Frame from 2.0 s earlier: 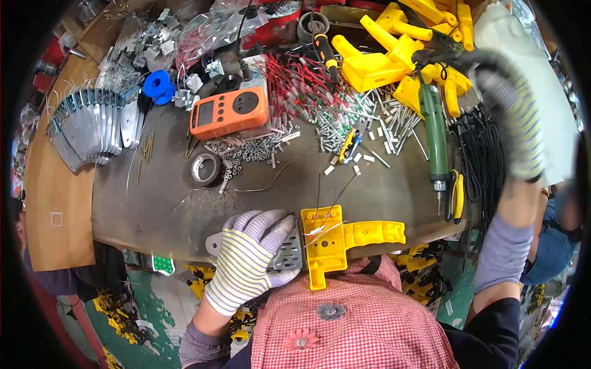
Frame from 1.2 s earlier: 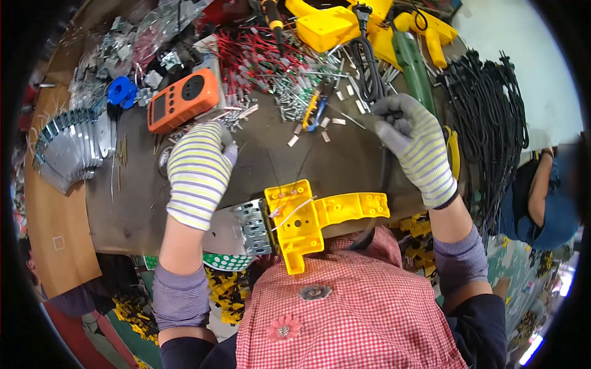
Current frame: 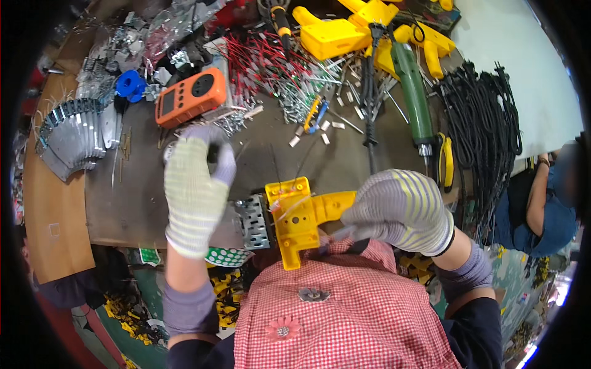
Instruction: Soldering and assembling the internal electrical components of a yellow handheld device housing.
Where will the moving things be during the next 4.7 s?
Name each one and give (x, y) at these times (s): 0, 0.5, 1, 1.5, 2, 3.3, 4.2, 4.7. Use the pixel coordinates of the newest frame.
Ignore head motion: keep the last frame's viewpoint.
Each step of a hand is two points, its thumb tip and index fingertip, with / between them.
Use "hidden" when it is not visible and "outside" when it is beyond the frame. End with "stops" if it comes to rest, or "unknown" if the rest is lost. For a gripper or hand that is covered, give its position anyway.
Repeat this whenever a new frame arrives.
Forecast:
black power cord: (368, 111) (362, 101) (360, 102) (364, 101) (365, 98) (367, 101) (349, 112) (349, 107)
left hand: (222, 149)/(220, 143) (296, 213)/(290, 201) (295, 217)/(290, 202) (286, 210)/(284, 202) (308, 215)/(304, 200) (294, 214)/(285, 207) (280, 214)/(277, 200) (281, 217)/(279, 205)
right hand: (355, 242)/(349, 225) (338, 214)/(333, 201) (337, 219)/(333, 204) (325, 221)/(329, 202) (338, 209)/(338, 185) (313, 177)/(312, 164) (297, 223)/(302, 208) (309, 225)/(308, 209)

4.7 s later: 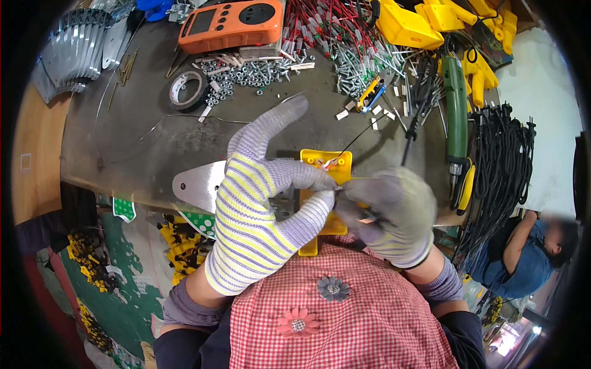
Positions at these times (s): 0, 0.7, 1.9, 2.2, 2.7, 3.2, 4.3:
yellow device housing with metal heating plate: (334, 218) (334, 218) (334, 218) (334, 218) (334, 218) (334, 218) (334, 197)
left hand: (309, 197)/(311, 183) (323, 203)/(326, 188) (337, 205)/(336, 187) (328, 206)/(326, 195) (324, 202)/(325, 185) (318, 204)/(319, 192) (370, 149)/(376, 99)
right hand: (337, 214)/(343, 196) (368, 217)/(380, 195) (362, 197)/(371, 185) (354, 203)/(365, 188) (354, 206)/(357, 191) (358, 202)/(367, 188) (371, 167)/(385, 163)

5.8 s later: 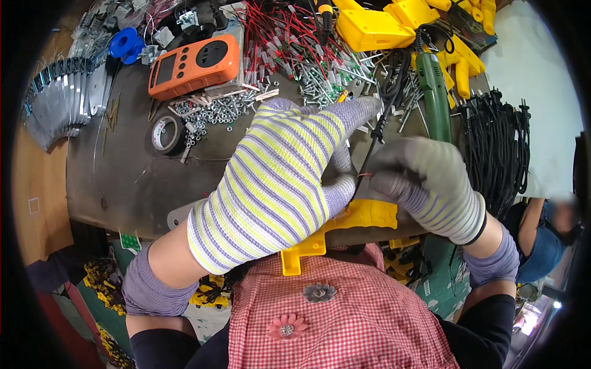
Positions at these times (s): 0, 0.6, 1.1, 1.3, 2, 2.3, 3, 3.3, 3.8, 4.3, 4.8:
yellow device housing with metal heating plate: (312, 240) (302, 219) stops
black power cord: (389, 103) (394, 91) (388, 102) stops
black and orange soldering iron: (325, 10) (325, 10) (319, 12) outside (459, 165) (453, 159) (453, 154) (475, 138) (407, 144) (419, 136) (365, 95)
thin solder wire: (203, 160) (203, 160) (203, 160) (203, 160) (311, 193) (308, 189) (298, 181) (244, 204) (267, 192) (251, 191) (284, 223)
left hand: (337, 182)/(376, 107) (343, 190)/(383, 116) (319, 183)/(327, 111) (241, 148)/(237, 121) (275, 199)/(284, 187) (274, 192)/(283, 179) (270, 183)/(277, 172) (230, 208)/(226, 195) (249, 198)/(249, 186) (243, 201)/(238, 186) (271, 227)/(269, 217)
right hand: (371, 187)/(372, 161) (367, 188)/(368, 175) (331, 11)/outside outside (505, 133)/(482, 128) (499, 132)/(479, 123) (497, 129)/(480, 126) (512, 117)/(496, 104) (465, 106)/(441, 96) (474, 98)/(449, 93) (384, 16)/(363, 18)

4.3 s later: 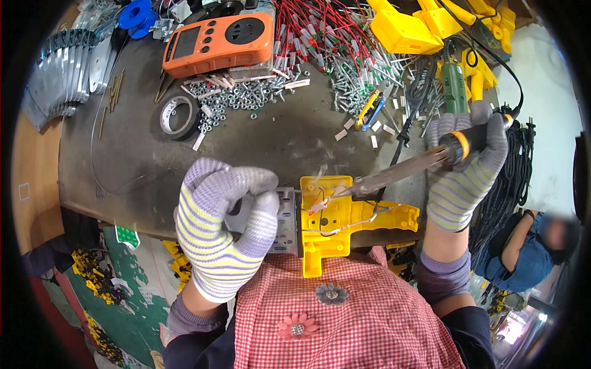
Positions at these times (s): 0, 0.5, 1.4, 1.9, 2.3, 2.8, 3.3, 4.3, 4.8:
yellow device housing with metal heating plate: (325, 218) (325, 218) (325, 218) (325, 218) (325, 218) (325, 218) (323, 216) (325, 211) (331, 199)
black power cord: (416, 105) (416, 105) (416, 105) (416, 105) (416, 105) (416, 105) (427, 114) (418, 109) (418, 106)
black and orange soldering iron: (454, 148) (412, 101) (430, 93) (477, 68) (401, 4) (374, 5) stops
thin solder wire: (280, 189) (316, 222) (278, 202) (256, 166) (257, 163) (186, 182) stops
small white insulating sleeve: hidden hidden hidden hidden hidden hidden (365, 236) (344, 225) hidden
left hand: (268, 200)/(266, 183) (297, 229)/(299, 218) (264, 209)/(262, 197) (242, 166)/(242, 160) (249, 167)/(248, 160) (321, 245)/(315, 223) (305, 258)/(332, 245) (330, 240)/(323, 225) (354, 217)/(355, 198)
right hand: (501, 117)/(479, 109) (435, 26)/(411, 23) (452, 34)/(434, 28) (506, 57)/(490, 49) (377, 3)/outside (383, 210)/(380, 188) (376, 239)/(383, 218) (360, 230)/(365, 212) (372, 223)/(377, 201)

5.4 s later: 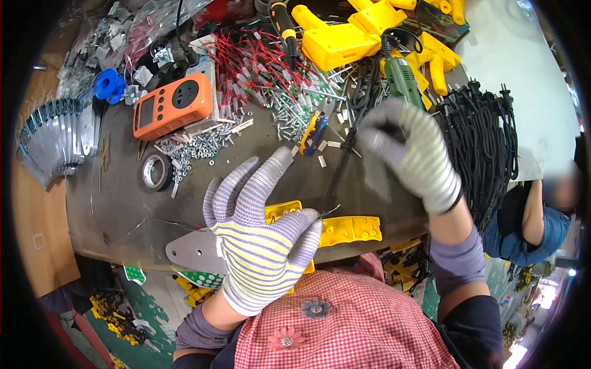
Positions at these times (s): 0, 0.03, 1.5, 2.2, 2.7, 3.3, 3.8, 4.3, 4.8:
yellow device housing with metal heating plate: (300, 235) (300, 235) (296, 233) (298, 237) (294, 231) (279, 222) stops
black power cord: (358, 113) (358, 112) (348, 110) (347, 110) (347, 104) (341, 109) stops
small white insulating sleeve: hidden hidden (336, 194) (320, 191) (308, 188) stops
metal thermostat with thin probe wire: hidden hidden hidden hidden hidden hidden (138, 94) (144, 176) (347, 260)
left hand: (305, 231)/(303, 218) (304, 230)/(301, 218) (301, 222)/(300, 208) (303, 226)/(298, 214) (302, 226)/(284, 189) (252, 259)/(223, 198) (129, 85)/(124, 92) (107, 174)/(123, 177) (171, 220)/(172, 226)
right hand: (369, 142)/(370, 133) (374, 125)/(374, 114) (348, 192)/(345, 177) (327, 216)/(322, 205) (338, 183)/(335, 162) (351, 151)/(337, 143) (377, 204)/(383, 192) (380, 222)/(390, 210) (333, 256)/(337, 241)

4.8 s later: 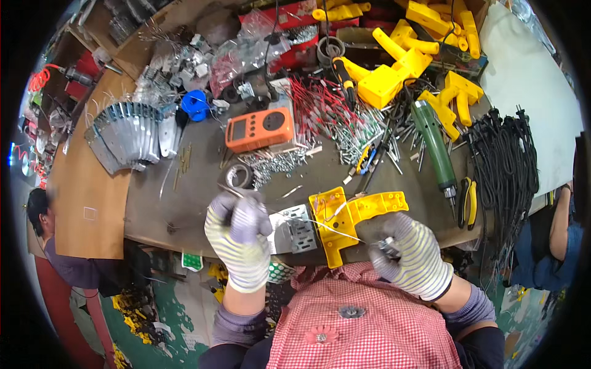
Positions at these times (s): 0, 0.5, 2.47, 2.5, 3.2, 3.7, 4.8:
metal thermostat with thin probe wire: (386, 247) (368, 278) (375, 224) (375, 224) (368, 224) (348, 229) hidden
left hand: (256, 207)/(255, 212) (303, 286)/(304, 276) (311, 262)/(288, 205) (311, 262)/(288, 205) (312, 262)/(285, 198) (314, 259)/(290, 204) (331, 236)/(322, 221)
right hand: (375, 253)/(378, 238) (378, 289)/(366, 275) (391, 234)/(380, 221) (392, 232)/(382, 222) (386, 230)/(377, 223) (363, 241)/(354, 229) (346, 272)/(341, 257)

